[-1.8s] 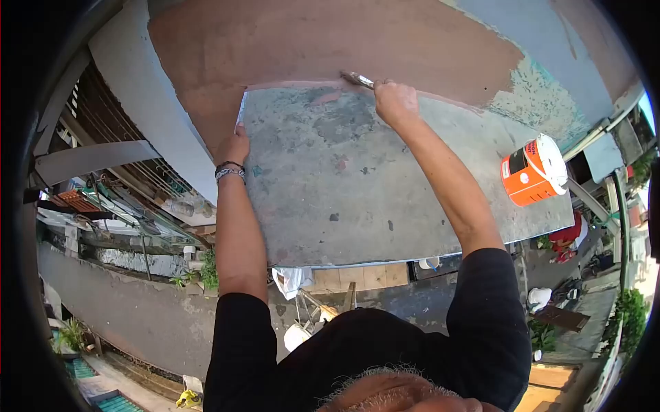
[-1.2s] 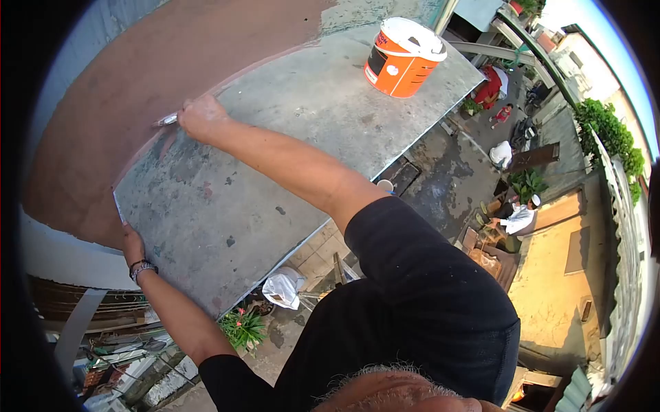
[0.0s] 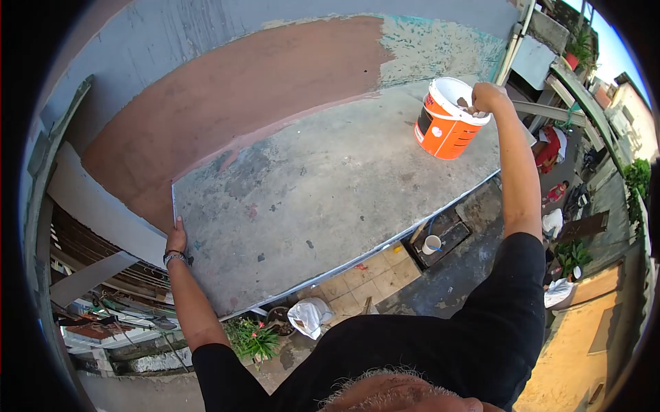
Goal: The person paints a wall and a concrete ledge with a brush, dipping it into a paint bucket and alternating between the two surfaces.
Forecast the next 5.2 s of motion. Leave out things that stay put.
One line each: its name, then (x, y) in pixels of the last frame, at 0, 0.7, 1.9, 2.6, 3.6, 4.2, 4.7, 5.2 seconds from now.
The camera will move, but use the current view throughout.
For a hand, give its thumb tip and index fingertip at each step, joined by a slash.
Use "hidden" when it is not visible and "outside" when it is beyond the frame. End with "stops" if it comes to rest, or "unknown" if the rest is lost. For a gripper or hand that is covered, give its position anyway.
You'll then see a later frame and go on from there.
paintbrush: (471, 109) (480, 96) (475, 96) (389, 98) (393, 92) (392, 87) (374, 85) (376, 84)
left hand: (178, 217)/(177, 226) (182, 229)/(180, 244) stops
right hand: (478, 107)/(478, 104) (498, 113)/(503, 108) (481, 111)/(470, 112) (387, 104)/(388, 111) (393, 107)/(397, 102) (390, 101)/(394, 96) (373, 105)/(377, 98) (375, 103)/(379, 97)

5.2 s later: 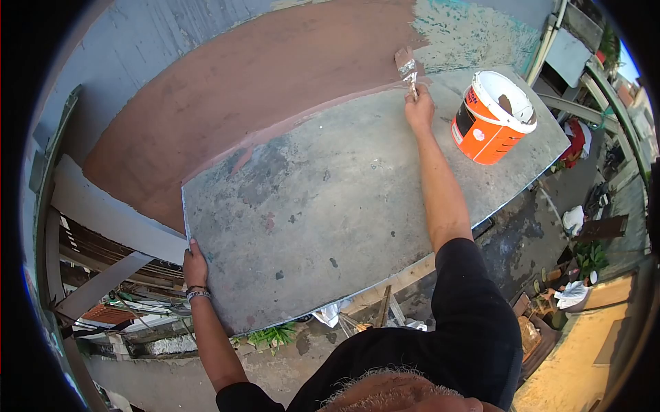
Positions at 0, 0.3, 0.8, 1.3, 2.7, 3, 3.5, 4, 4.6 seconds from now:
paintbrush: (409, 73) (423, 73) (401, 78) (407, 71) (406, 34) (424, 17) (457, 25) (414, 63) (514, 111)
left hand: (193, 239)/(193, 251) (193, 239)/(192, 251) (193, 238)/(192, 250) (193, 238)/(192, 250) (193, 238)/(192, 250) (192, 239)/(192, 251) (193, 237)/(192, 249) (192, 238)/(193, 251) (193, 218)/(193, 236)
right hand: (409, 96)/(413, 88) (417, 94)/(423, 88) (405, 103)/(408, 94) (412, 94)/(417, 84) (412, 57)/(419, 44) (423, 39)/(429, 29) (449, 35)/(449, 34) (431, 85)/(427, 73) (526, 116)/(523, 111)

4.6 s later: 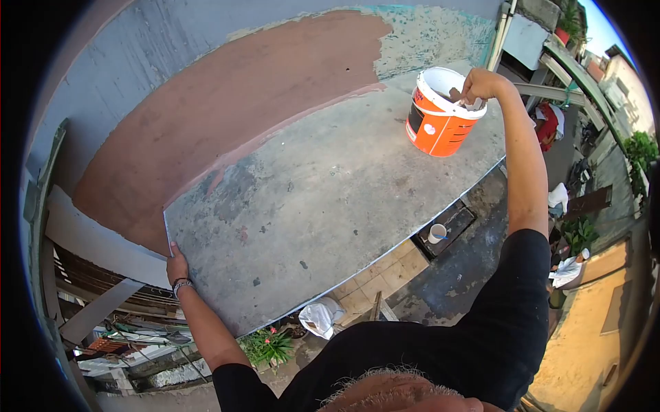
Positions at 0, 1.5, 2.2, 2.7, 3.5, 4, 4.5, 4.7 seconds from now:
paintbrush: (461, 101) (475, 89) (474, 93) (428, 71) (396, 32) (400, 68) (395, 61) (403, 35)
right hand: (473, 103)/(470, 99) (492, 112)/(493, 103) (490, 112)/(481, 112) (431, 99)/(438, 85) (390, 44)/(398, 36) (393, 79)/(401, 72) (388, 70)/(395, 65) (395, 47)/(399, 43)

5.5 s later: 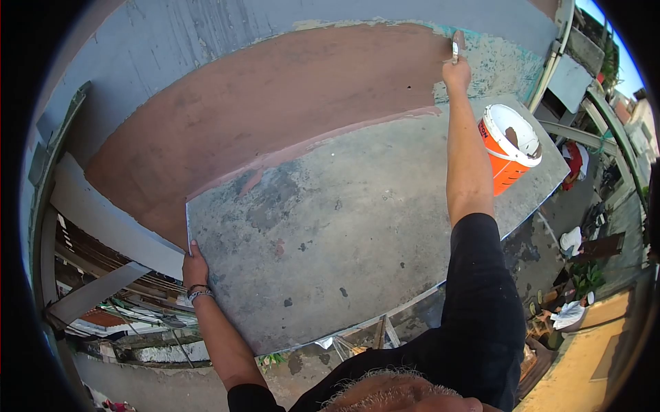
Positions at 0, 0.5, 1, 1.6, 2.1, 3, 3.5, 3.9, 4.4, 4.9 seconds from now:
paintbrush: (455, 50) (445, 48) (431, 49) (410, 45) (389, 47) (348, 53) (310, 66) (442, 53) (470, 53) (471, 47)
right hand: (451, 62)/(454, 56) (439, 63)/(447, 58) (426, 66)/(435, 55) (408, 70)/(416, 54) (387, 76)/(397, 58) (346, 88)/(356, 63) (318, 105)/(319, 78) (438, 69)/(444, 57) (468, 63)/(470, 62) (468, 56)/(469, 58)

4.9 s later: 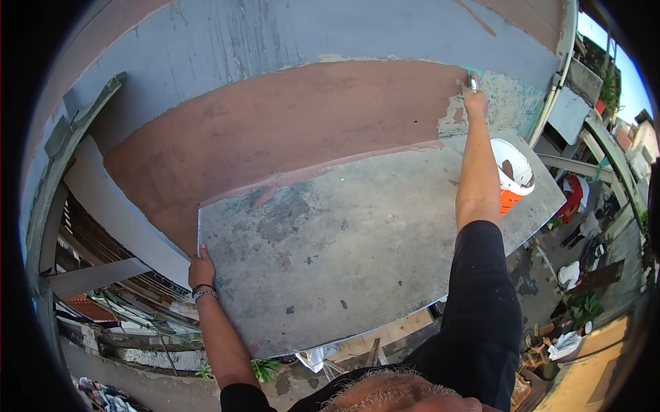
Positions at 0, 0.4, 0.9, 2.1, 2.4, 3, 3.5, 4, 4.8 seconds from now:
paintbrush: (473, 84) (468, 83) (459, 82) (428, 83) (415, 82) (391, 83) (375, 84) (427, 113) (454, 148)
left hand: (203, 244)/(199, 258) (202, 244)/(198, 257) (203, 244)/(199, 258) (204, 244)/(199, 257) (203, 245)/(200, 258) (203, 244)/(200, 258) (203, 244)/(199, 257) (204, 244)/(199, 256) (404, 223)/(392, 199)
right hand: (470, 93)/(471, 95) (465, 92)/(466, 94) (458, 91)/(459, 91) (426, 97)/(430, 94) (414, 98)/(419, 91) (392, 102)/(398, 92) (376, 106)/(384, 95) (428, 135)/(431, 122) (447, 167)/(453, 158)

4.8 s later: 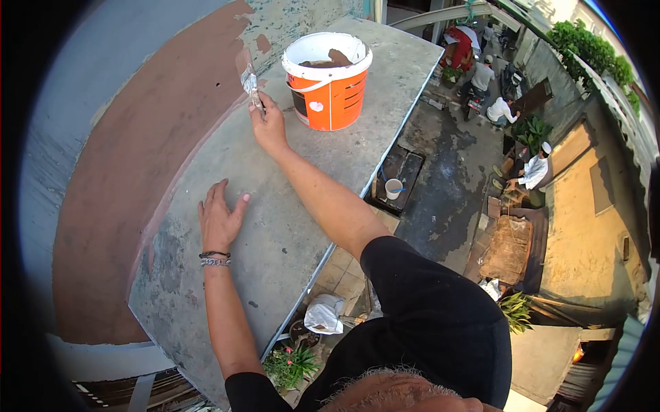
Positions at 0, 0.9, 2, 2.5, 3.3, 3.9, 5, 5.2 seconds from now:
paintbrush: (251, 84) (259, 20) (228, 35) (211, 72) (234, 59) (229, 57) (299, 45) (269, 67)
orange and white paint bucket: (327, 82) (327, 82) (327, 82) (327, 82) (327, 82) (327, 82) (302, 100) (291, 121)
left hand: (245, 196)/(223, 181) (276, 185)/(246, 166) stops
right hand: (254, 108)/(257, 94) (255, 35)/(263, 25) (231, 55)/(235, 40) (216, 94)/(218, 78) (238, 74)/(244, 61) (231, 74)/(235, 61) (343, 58)/(334, 54) (331, 75)/(325, 70)

